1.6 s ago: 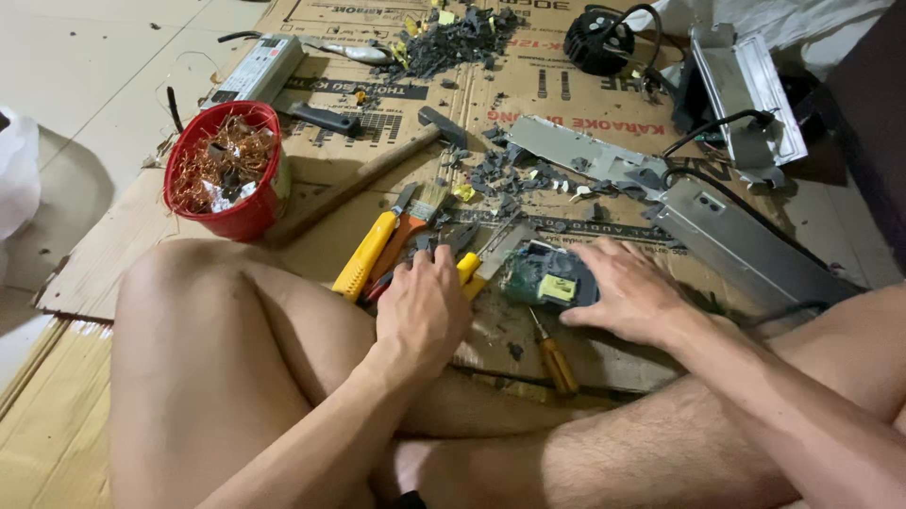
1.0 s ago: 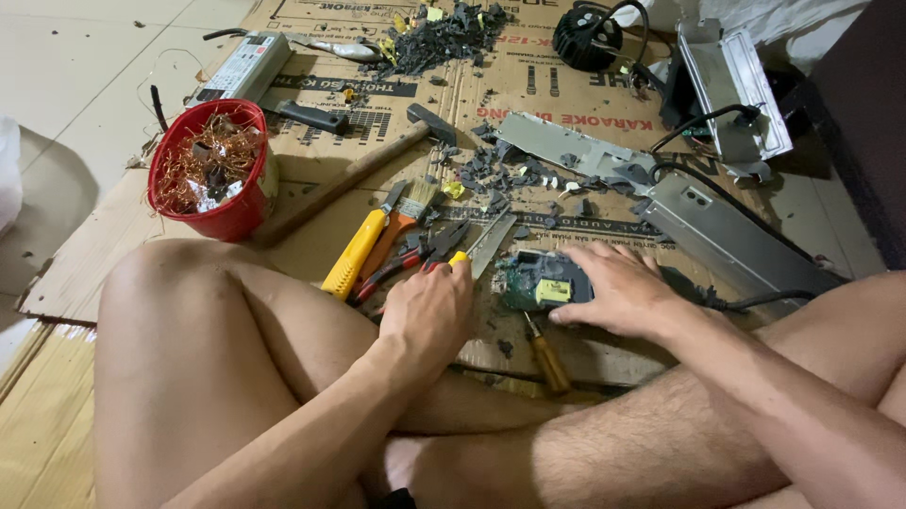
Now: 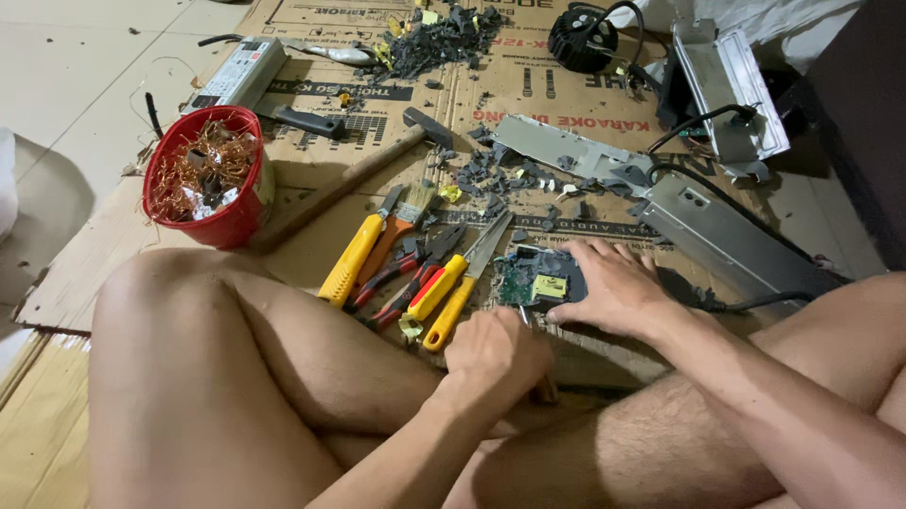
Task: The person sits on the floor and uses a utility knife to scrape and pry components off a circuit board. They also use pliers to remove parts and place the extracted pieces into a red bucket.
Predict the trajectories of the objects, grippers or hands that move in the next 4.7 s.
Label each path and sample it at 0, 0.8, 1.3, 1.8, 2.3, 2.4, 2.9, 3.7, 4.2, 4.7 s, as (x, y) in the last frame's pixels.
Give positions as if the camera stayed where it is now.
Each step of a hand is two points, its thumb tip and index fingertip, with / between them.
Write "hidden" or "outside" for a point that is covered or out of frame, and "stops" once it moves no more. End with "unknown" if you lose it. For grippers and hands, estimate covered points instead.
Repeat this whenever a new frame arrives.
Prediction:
left hand: (520, 321)/(510, 324) (510, 306)/(481, 326) (493, 309)/(498, 313) (486, 302)/(490, 312) (483, 293)/(483, 300) (484, 287)/(485, 295) (500, 270)/(491, 282) (494, 268)/(485, 285) (490, 283)/(487, 296) (493, 276)/(489, 291)
right hand: (543, 318)/(563, 247) (528, 283)/(569, 246) (527, 305)/(574, 249) (561, 243)/(566, 256) (559, 241)/(564, 284) (552, 242)/(560, 279) (523, 316)/(557, 264) (512, 313)/(557, 268) (528, 281)/(553, 269) (524, 301)/(557, 271)

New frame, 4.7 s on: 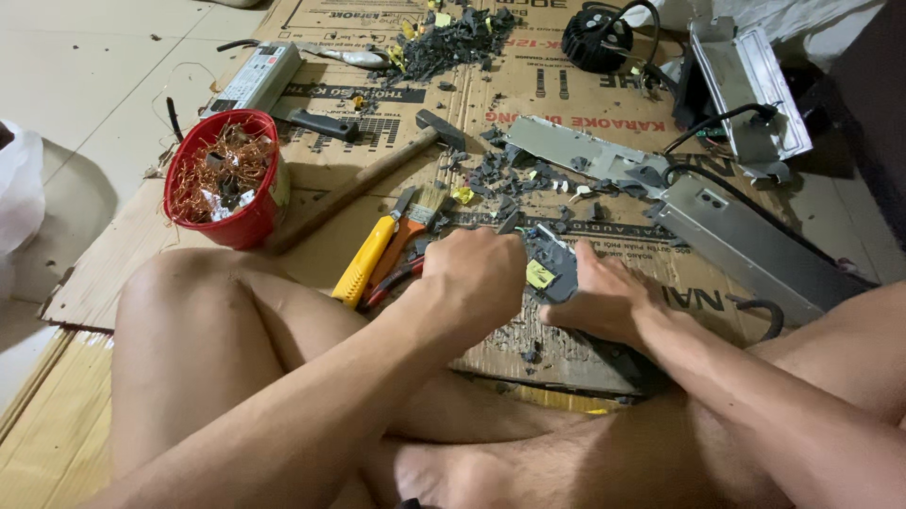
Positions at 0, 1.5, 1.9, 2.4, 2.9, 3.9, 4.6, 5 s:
left hand: (504, 279)/(500, 293) (519, 267)/(513, 278) (495, 286)/(493, 289) (499, 295)/(499, 305) (502, 287)/(493, 296) (499, 287)/(500, 295) (505, 277)/(503, 287) (528, 285)/(524, 291)
right hand: (535, 303)/(568, 274) (531, 314)/(573, 275) (572, 242)/(573, 291) (577, 287)/(572, 280) (569, 239)/(570, 273) (542, 317)/(568, 279) (546, 314)/(569, 279) (534, 316)/(568, 285)

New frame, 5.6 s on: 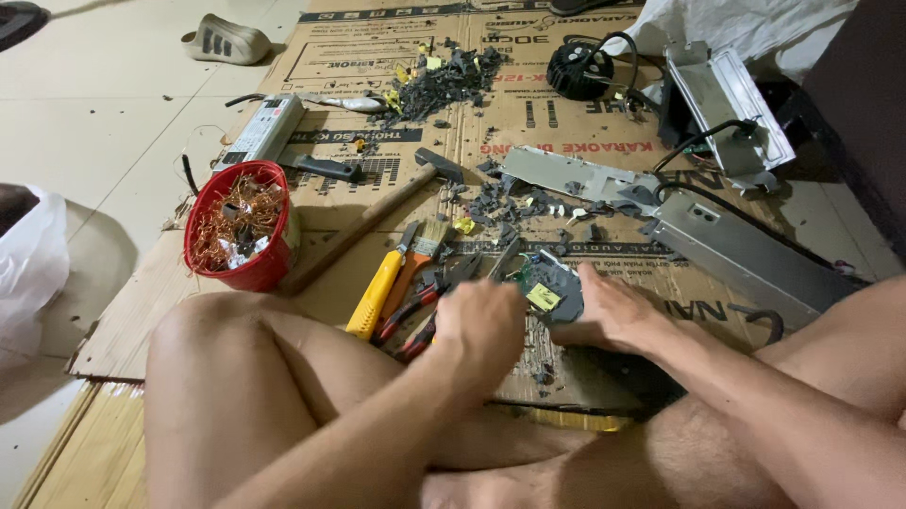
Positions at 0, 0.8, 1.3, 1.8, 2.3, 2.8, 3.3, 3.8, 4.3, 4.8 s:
circuit board with gray potting and yellow transformer: (561, 297) (565, 295) (560, 297) (563, 299) (560, 295) (559, 296) (561, 291) (566, 290) (554, 299) (539, 279)
left hand: (497, 329)/(500, 340) (536, 288)/(527, 304) (521, 366)/(522, 334) (521, 326)/(519, 329) (506, 334)/(513, 343) (511, 310)/(512, 321) (532, 351)/(530, 358) (504, 355)/(508, 362) (496, 333)/(505, 343) (485, 318)/(492, 329)
right hand: (573, 277)/(583, 299) (529, 330)/(572, 299) (541, 335)/(580, 296) (537, 326)/(577, 293) (538, 334)/(580, 295) (553, 304)/(590, 293) (554, 285)/(571, 286) (555, 332)/(589, 256) (532, 322)/(558, 269) (525, 307)/(531, 320)

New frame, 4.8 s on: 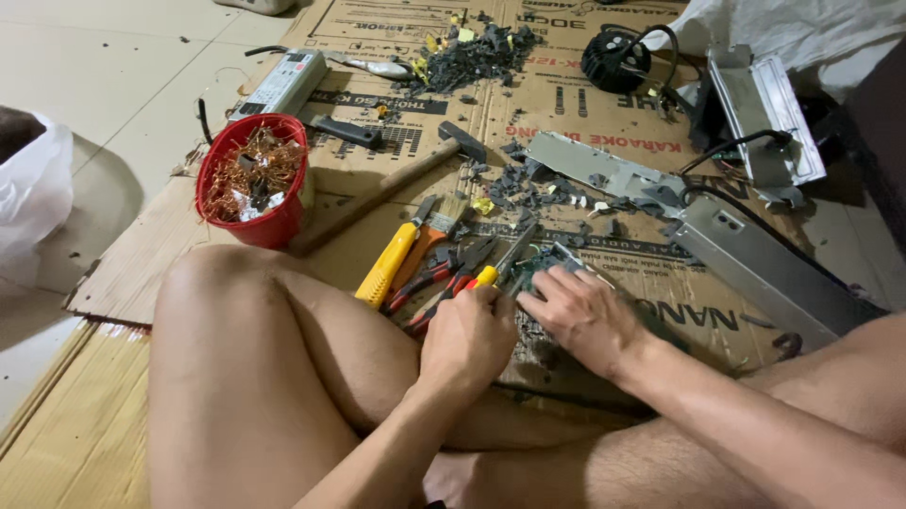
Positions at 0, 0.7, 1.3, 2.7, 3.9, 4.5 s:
circuit board with gray potting and yellow transformer: (558, 269) (550, 279) (533, 275) (558, 296) stops
left hand: (504, 301)/(507, 314) (497, 305)/(494, 314) (495, 313)/(495, 317) (519, 322)/(518, 329) (518, 322)/(509, 323) (514, 308)/(513, 315)
right hand: (540, 296)/(545, 309) (530, 328)/(540, 335) (555, 306)/(540, 318) (593, 305)/(588, 276) (551, 324)/(583, 275) (535, 327)/(580, 271)

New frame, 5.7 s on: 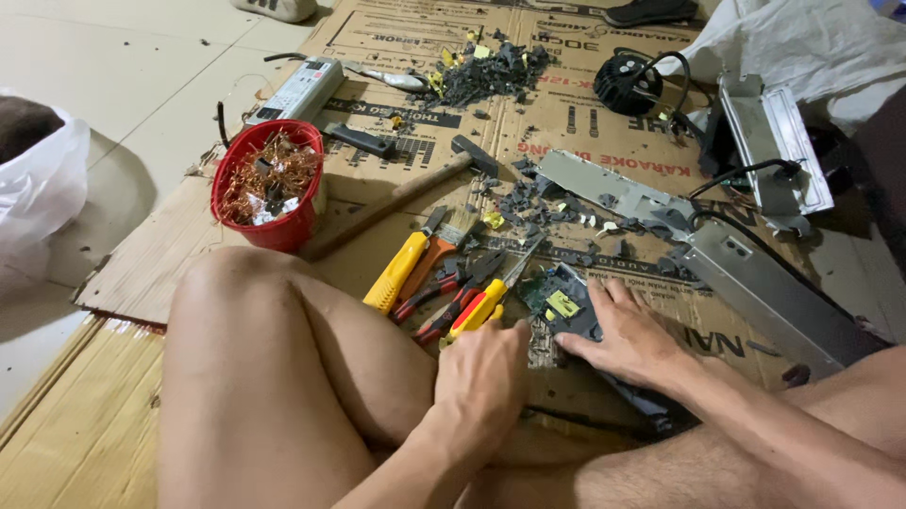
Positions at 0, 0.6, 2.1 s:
left hand: (504, 354)/(513, 348) (515, 340)/(516, 344) (514, 345)/(517, 353)

